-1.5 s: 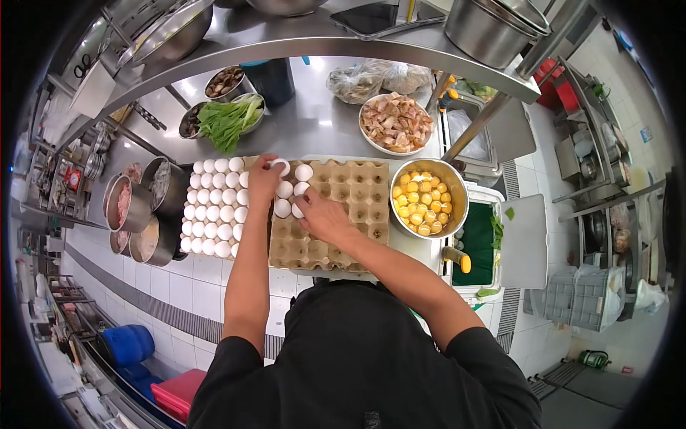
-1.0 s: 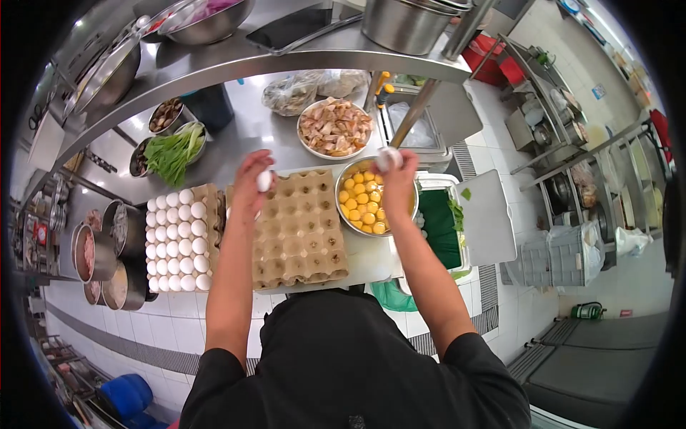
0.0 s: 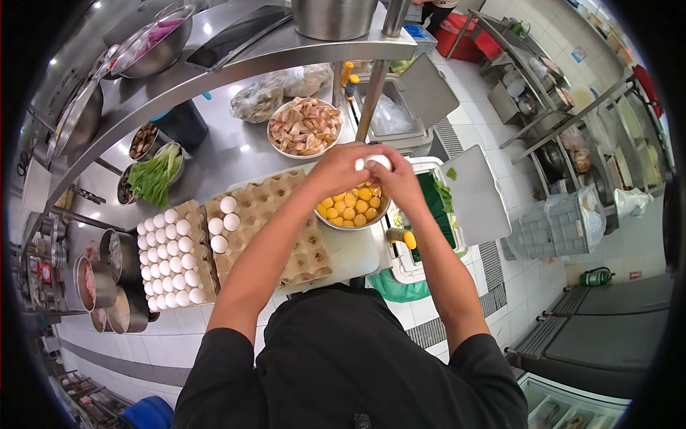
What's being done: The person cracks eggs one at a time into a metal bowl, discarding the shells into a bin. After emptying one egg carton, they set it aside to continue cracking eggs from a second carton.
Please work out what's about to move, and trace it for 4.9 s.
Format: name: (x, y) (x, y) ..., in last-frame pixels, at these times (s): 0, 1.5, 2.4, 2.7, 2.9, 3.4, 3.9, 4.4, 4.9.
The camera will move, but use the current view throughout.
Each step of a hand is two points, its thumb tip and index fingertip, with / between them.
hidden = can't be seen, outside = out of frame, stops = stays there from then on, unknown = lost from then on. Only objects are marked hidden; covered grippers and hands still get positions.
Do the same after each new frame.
white egg: (228, 204) (228, 204) (184, 198) (210, 199) (257, 182) (347, 150) (330, 168) (393, 156) (374, 134)
white egg: (232, 221) (232, 221) (229, 224) (295, 173) (388, 136) (369, 149) (354, 163) hidden hidden
left hand: (367, 174)/(378, 152) (345, 172)/(355, 153) (182, 197)/(180, 185) (204, 181)/(207, 177) (258, 163)/(259, 157) (364, 160)/(369, 140) (339, 171)/(348, 154) (378, 134)/(390, 135) (354, 152)/(349, 129)
right hand: (367, 162)/(369, 152) (361, 169)/(363, 157) (229, 233)/(222, 219) (287, 180)/(294, 165) (394, 130)/(394, 125) (376, 139)/(368, 137) (352, 166)/(354, 148) (384, 160)/(393, 139) (381, 124)/(375, 120)

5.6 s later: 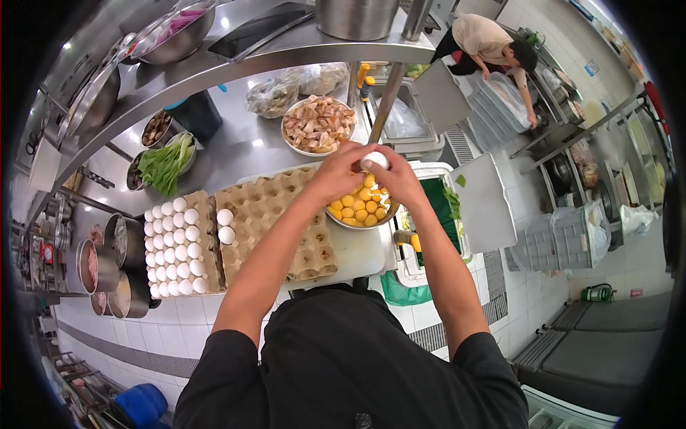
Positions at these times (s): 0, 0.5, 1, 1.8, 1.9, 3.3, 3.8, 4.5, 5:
white egg: (226, 234) (224, 233) (185, 256) (335, 142) (357, 142) (391, 133) (366, 169) hidden hidden
white egg: (225, 217) (225, 217) (221, 217) (393, 127) (384, 142) hidden hidden hidden hidden
left hand: (362, 175)/(375, 148) (229, 232)/(216, 226) (175, 247)/(178, 242) (351, 143)/(351, 125) (372, 151)/(376, 124) (368, 144)/(366, 131) (357, 176)/(368, 159) (142, 244)/(137, 246) (146, 250)/(147, 255)
right hand: (368, 166)/(369, 151) (355, 174)/(358, 162) (222, 223)/(215, 209) (398, 118)/(395, 116) (393, 133)/(386, 131) (398, 122)/(391, 120) (369, 170)/(369, 156) (228, 237)/(224, 228) (186, 256)/(196, 246)

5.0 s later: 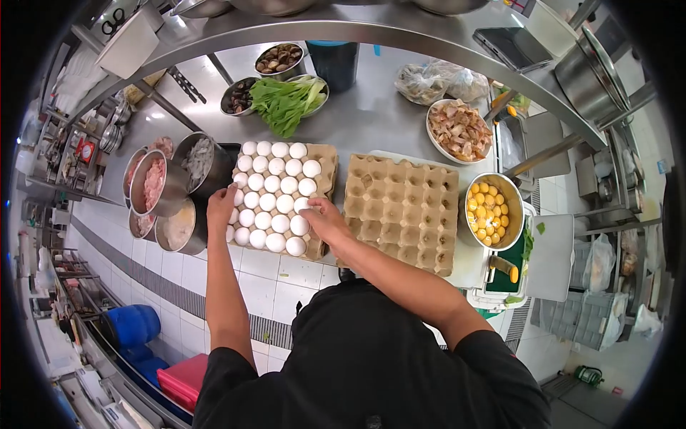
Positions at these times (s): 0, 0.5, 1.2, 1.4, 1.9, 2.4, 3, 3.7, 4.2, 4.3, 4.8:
cardboard tray of white eggs: (279, 197) (314, 188) (407, 217) stops
white egg: (250, 148) (250, 148) (250, 148) (250, 148) (429, 144) (481, 157) (478, 181) (527, 188) (521, 173) (511, 180) (508, 187)
white egg: (298, 150) (298, 150) (298, 150) (448, 238) (481, 223) (518, 163) (494, 188) hidden hidden hidden hidden
left hand: (234, 186)/(229, 191) (274, 136)/(274, 133) (415, 170)/(414, 159) (435, 170)/(440, 159) (459, 153)/(461, 145) (521, 176)/(520, 167) (509, 201)/(518, 190) (547, 179)/(539, 181) (525, 184)/(528, 164) (527, 195)/(534, 180) (518, 196)/(530, 186)
right hand: (302, 214)/(310, 204) (329, 248)/(327, 250) (395, 276)/(390, 276) (455, 262)/(462, 245) (491, 238)/(507, 222) (541, 166)/(533, 163) (520, 201)/(514, 194) (543, 198)/(547, 188) (544, 174)/(536, 169) (539, 182)/(529, 178) (527, 196)/(522, 186)

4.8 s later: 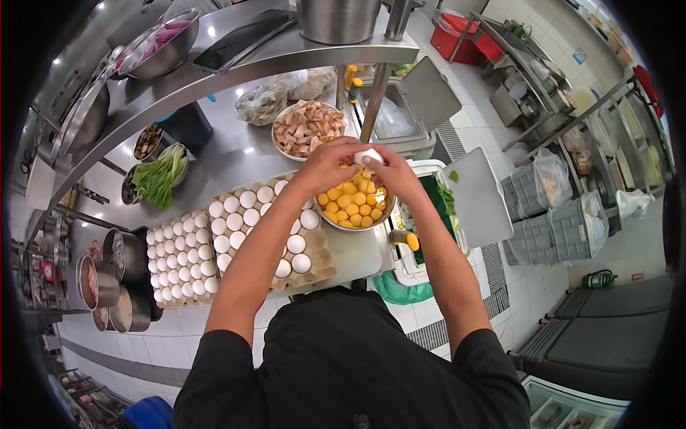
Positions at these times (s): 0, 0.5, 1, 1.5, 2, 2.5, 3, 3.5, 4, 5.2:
white egg: hidden (304, 199) (239, 177) (322, 156) (343, 162) (383, 153) (390, 124) (363, 163) (369, 162) hidden
white egg: (310, 219) (310, 219) (301, 222) (379, 128) (362, 163) (424, 161) hidden hidden hidden hidden
white egg: (282, 188) (282, 188) (282, 188) (282, 188) (282, 188) (282, 188) (282, 188) (282, 188) (282, 188) (311, 164)
white egg: (301, 263) (301, 263) (301, 263) (301, 263) (301, 263) (301, 263) (301, 263) (301, 263) (301, 263) (407, 129)
left hand: (352, 166)/(363, 149) (299, 202)/(301, 185) (233, 167)/(242, 164) (339, 149)/(340, 139) (357, 170)/(362, 153) (403, 160)/(400, 133) (350, 139)/(353, 134) (360, 173)/(366, 154) (358, 174)/(370, 150) (315, 145)/(318, 142)
right hand: (364, 160)/(362, 152) (368, 186)/(373, 169) (307, 235)/(300, 221) (390, 120)/(388, 118) (365, 156)/(355, 155) (413, 159)/(423, 143) (399, 117)/(398, 116) (368, 153)/(357, 159) (365, 160)/(361, 154) (410, 125)/(409, 124)

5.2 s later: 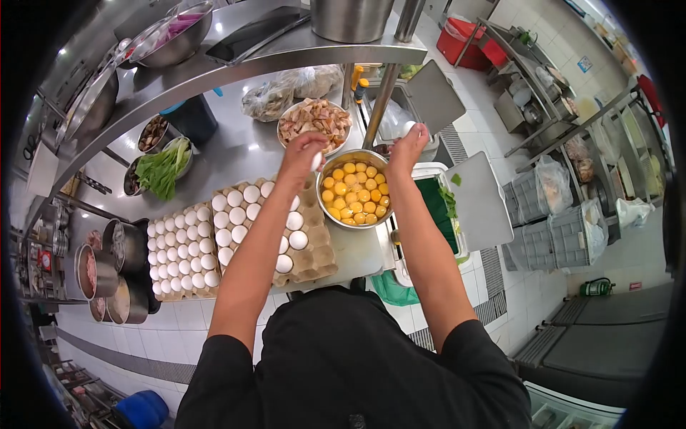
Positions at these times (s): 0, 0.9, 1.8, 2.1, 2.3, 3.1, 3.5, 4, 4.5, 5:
white egg: (316, 161) (363, 158) (379, 138) (361, 165) (357, 165) hidden hidden hidden hidden hidden
white egg: (412, 130) (383, 159) hidden hidden hidden hidden hidden hidden hidden hidden
white egg: hidden hidden hidden hidden hidden (290, 199) (249, 173) (328, 152) (346, 164) (362, 163)
white egg: (298, 239) (298, 239) (298, 239) (298, 239) (298, 239) (298, 239) (301, 222) (385, 128) (362, 166) (381, 163)
left hand: (321, 142)/(324, 139) (376, 167)/(387, 144) (362, 149)/(358, 127) (357, 174)/(362, 158) (351, 175)/(359, 158) (287, 202)/(291, 187) (251, 156)/(257, 161) (347, 146)/(348, 139) (357, 175)/(365, 158) (370, 173)/(382, 152)
right hand: (416, 125)/(414, 125) (376, 160)/(376, 151) (385, 124)/(379, 125) (363, 155)/(355, 158) (357, 163)/(354, 158) (334, 225)/(332, 209) (305, 236)/(301, 216) (393, 118)/(387, 117) (365, 160)/(355, 159) (373, 167)/(374, 152)

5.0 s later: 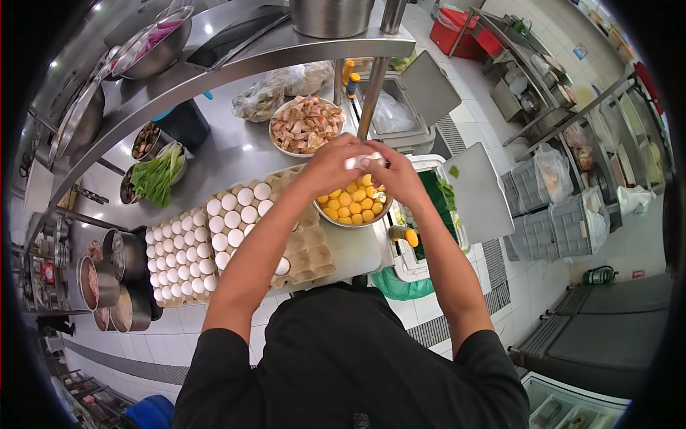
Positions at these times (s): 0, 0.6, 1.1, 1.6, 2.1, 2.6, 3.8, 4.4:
white egg: (352, 163) (417, 122) (361, 153) (374, 158) hidden hidden hidden hidden
white egg: (290, 223) (290, 223) (290, 223) (290, 223) (291, 206) (387, 118) (451, 174) (379, 174)
left hand: (362, 171)/(374, 149) (349, 129)/(355, 129) (359, 161)/(365, 143) (351, 169)/(365, 149) (294, 215)/(292, 192) (350, 142)/(348, 131) (256, 177)/(257, 158) (256, 201)/(256, 185)
right hand: (365, 164)/(366, 149) (418, 116)/(419, 116) (366, 143)/(354, 144) (369, 162)/(366, 151) (361, 188)/(362, 163) (392, 111)/(395, 109) (460, 166)/(451, 158) (383, 175)/(384, 175)

